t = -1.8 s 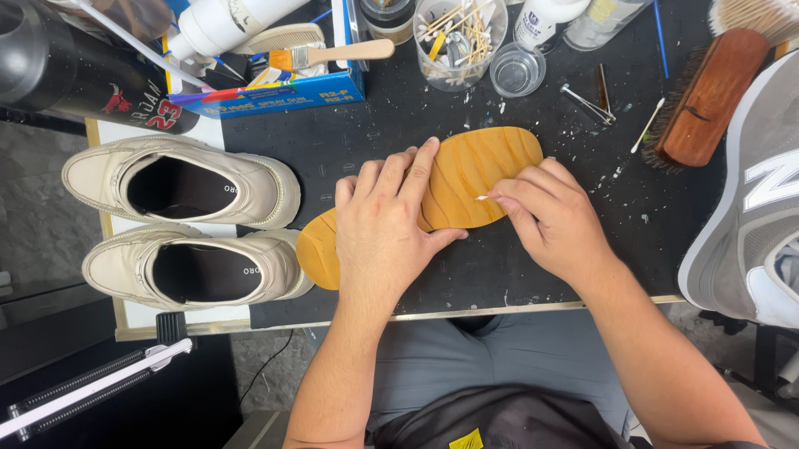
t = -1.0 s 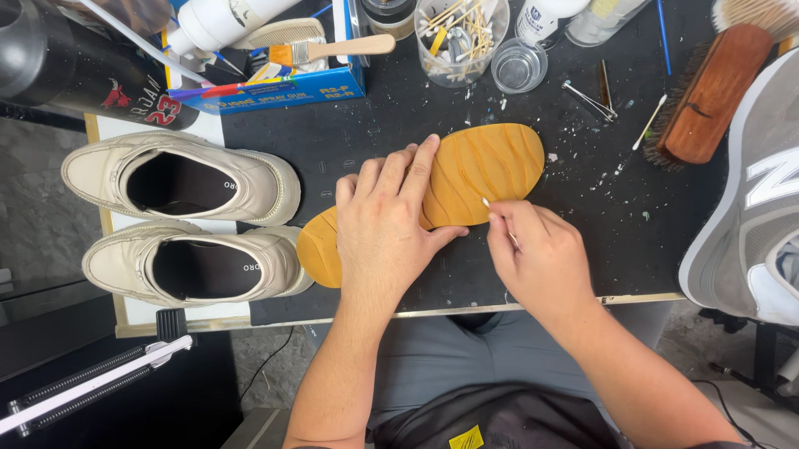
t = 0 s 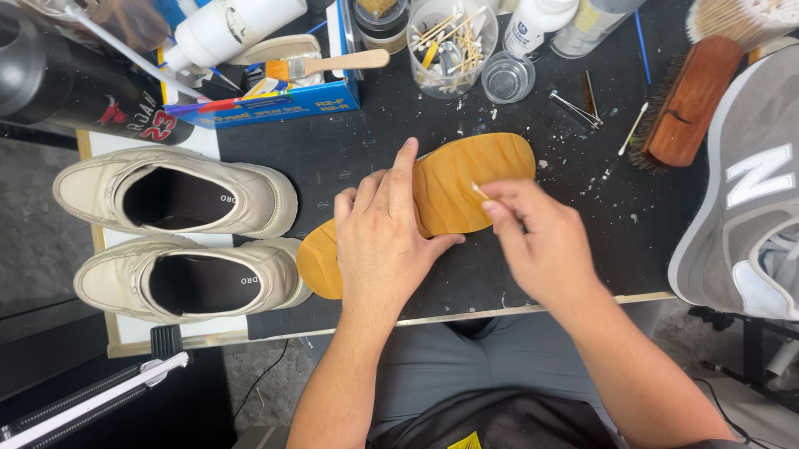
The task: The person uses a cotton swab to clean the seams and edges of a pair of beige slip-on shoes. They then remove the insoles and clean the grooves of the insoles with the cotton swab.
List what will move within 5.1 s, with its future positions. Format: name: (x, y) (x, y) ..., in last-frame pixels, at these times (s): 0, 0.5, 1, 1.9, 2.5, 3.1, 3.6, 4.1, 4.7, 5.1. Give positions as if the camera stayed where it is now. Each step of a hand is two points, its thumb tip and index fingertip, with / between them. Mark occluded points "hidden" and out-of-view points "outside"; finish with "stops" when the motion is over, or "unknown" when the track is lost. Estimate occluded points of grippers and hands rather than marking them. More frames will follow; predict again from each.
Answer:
wooden-stick cotton swab: (489, 201) (538, 102) (536, 110) (477, 243) (464, 213) (446, 190) (445, 189) (472, 226) (483, 238) (461, 201)
left hand: (460, 246)/(408, 139) (461, 246)/(413, 148) stops
right hand: (493, 204)/(493, 193) (538, 100)/(542, 108) (528, 108)/(530, 109) (477, 261)/(480, 249) (467, 228)/(467, 215) (452, 206)/(455, 199) (452, 203)/(452, 194) (477, 240)/(479, 231) (490, 253)/(493, 245) (466, 214)/(466, 205)

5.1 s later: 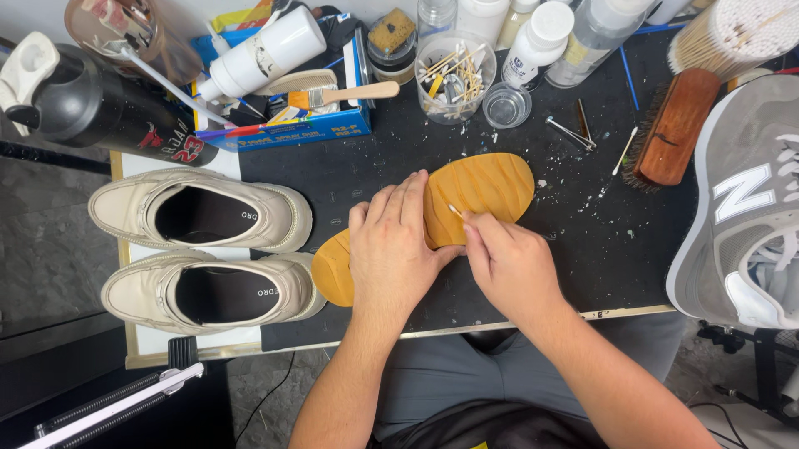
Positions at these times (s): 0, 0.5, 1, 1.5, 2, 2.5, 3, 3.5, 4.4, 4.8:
wooden-stick cotton swab: (463, 217) (469, 224) (536, 247) (530, 228) (518, 216) (520, 204) (497, 94) hidden hidden hidden
white cotton swab: (624, 151) (624, 151) (624, 151) (624, 151) (624, 151) (624, 151) (624, 151) (605, 136) (564, 102) (527, 101)
right hand: (468, 229)/(468, 221) (475, 239)/(475, 229) (536, 252)/(533, 239) (526, 240)/(525, 218) (513, 222)/(516, 209) (517, 207)/(515, 194) (488, 91)/(497, 83) (616, 158)/(618, 148) (571, 107)/(576, 109) (546, 106)/(537, 104)

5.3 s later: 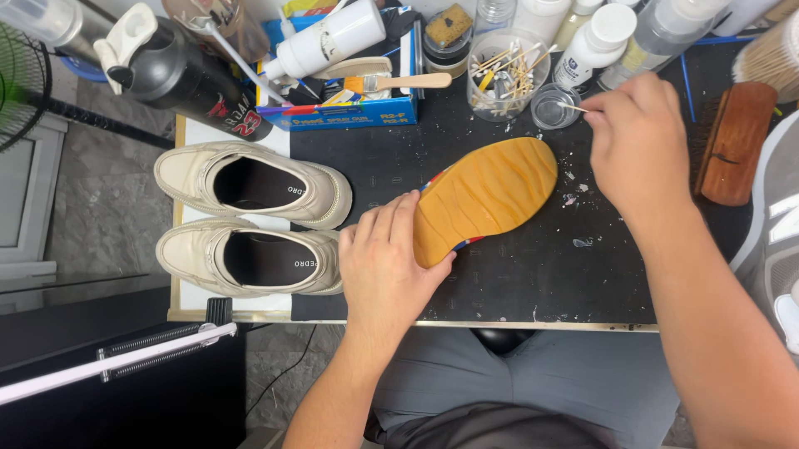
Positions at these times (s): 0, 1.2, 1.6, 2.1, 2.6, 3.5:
shoe with tan rubber sole: (443, 222) (429, 229) stops
white cotton swab: (578, 109) (473, 251) (451, 232) (441, 213) (435, 211) (474, 240)
left hand: (448, 259)/(412, 193) (448, 258)/(392, 213) stops
right hand: (595, 119)/(592, 111) (473, 260)/(478, 251) (453, 238)/(455, 230) (441, 219)/(446, 213) (435, 214)/(440, 213) (472, 244)/(477, 237)

